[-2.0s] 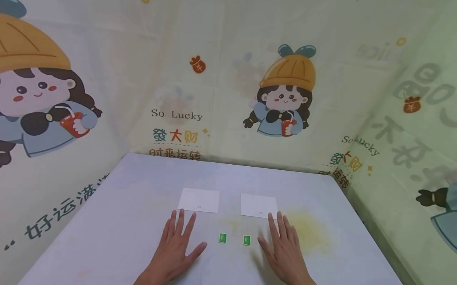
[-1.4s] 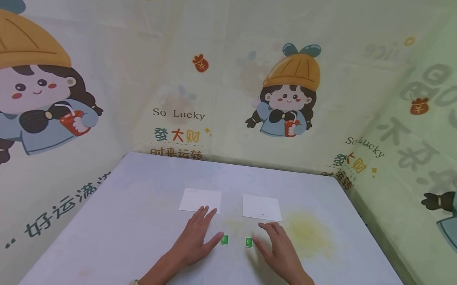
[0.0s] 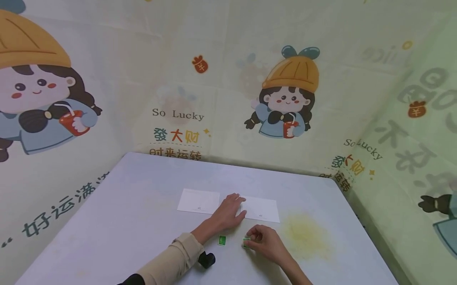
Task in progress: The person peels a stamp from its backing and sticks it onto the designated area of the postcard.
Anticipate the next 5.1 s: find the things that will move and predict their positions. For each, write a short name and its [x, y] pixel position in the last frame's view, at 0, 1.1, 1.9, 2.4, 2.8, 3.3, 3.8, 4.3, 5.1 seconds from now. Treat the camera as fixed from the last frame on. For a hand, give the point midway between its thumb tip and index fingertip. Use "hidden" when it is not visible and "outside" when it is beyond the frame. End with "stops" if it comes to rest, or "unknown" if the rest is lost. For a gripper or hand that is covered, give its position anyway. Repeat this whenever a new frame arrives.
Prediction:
green postage stamp: [246, 242] [247, 242] [247, 237] [247, 231] [249, 232] [247, 233] [246, 234] [243, 236] [242, 240]
white stamp backing paper: hidden hidden hidden hidden hidden [247, 232] [246, 233] [243, 235] [242, 240]
left hand: [245, 209] [243, 212] [242, 219] [239, 229] [243, 233] [245, 234] [242, 237] [240, 240] [240, 242]
right hand: [245, 244] [247, 246] [249, 241] [251, 237] [252, 236] [249, 241] [244, 245] [242, 245] [247, 243]

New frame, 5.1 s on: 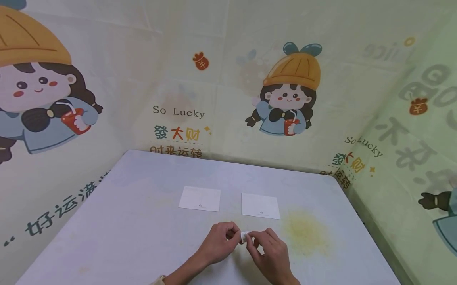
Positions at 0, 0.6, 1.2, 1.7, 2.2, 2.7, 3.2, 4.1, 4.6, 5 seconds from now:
green postage stamp: [243, 237] [242, 237] [241, 236] [242, 237] [245, 237] [244, 234] [245, 235] [257, 221] [264, 214] [270, 207]
white stamp backing paper: [243, 237] [243, 236] [241, 235] [242, 235] hidden hidden hidden [253, 241] stops
left hand: [241, 239] [238, 238] [236, 238] [236, 240] [239, 238] [240, 235] [241, 236] [240, 223] [241, 216] [241, 215]
right hand: [248, 240] [252, 238] [248, 241] [243, 246] [245, 241] [247, 238] [247, 237] [260, 227] [268, 219] [274, 211]

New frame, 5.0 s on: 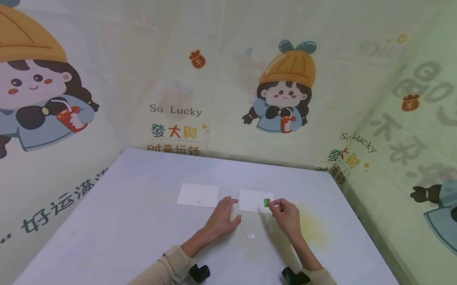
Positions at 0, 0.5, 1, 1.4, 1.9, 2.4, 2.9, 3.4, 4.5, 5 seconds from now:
right hand: [271, 207] [275, 204] [278, 201] [277, 200] [276, 200] [276, 200] [276, 201] [278, 197] [269, 200] [267, 202]

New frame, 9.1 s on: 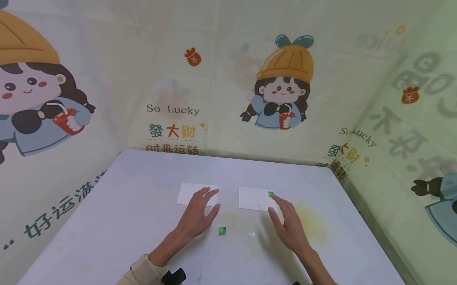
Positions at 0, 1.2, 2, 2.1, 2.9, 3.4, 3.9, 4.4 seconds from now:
left hand: [218, 201] [181, 206] [177, 201] stops
right hand: [271, 205] [239, 232] [229, 236] [229, 235] [226, 234] stops

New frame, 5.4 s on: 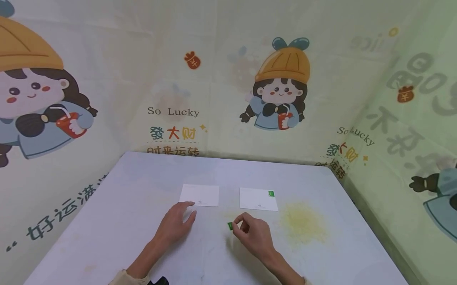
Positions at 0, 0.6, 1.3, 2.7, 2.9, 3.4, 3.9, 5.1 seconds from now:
left hand: [193, 211] [207, 225] [223, 231] [223, 230] [222, 230] [222, 232] [224, 236] [213, 234]
right hand: [234, 229] [237, 229] [234, 231] [227, 238] [226, 238] [227, 236] [231, 239] [239, 232]

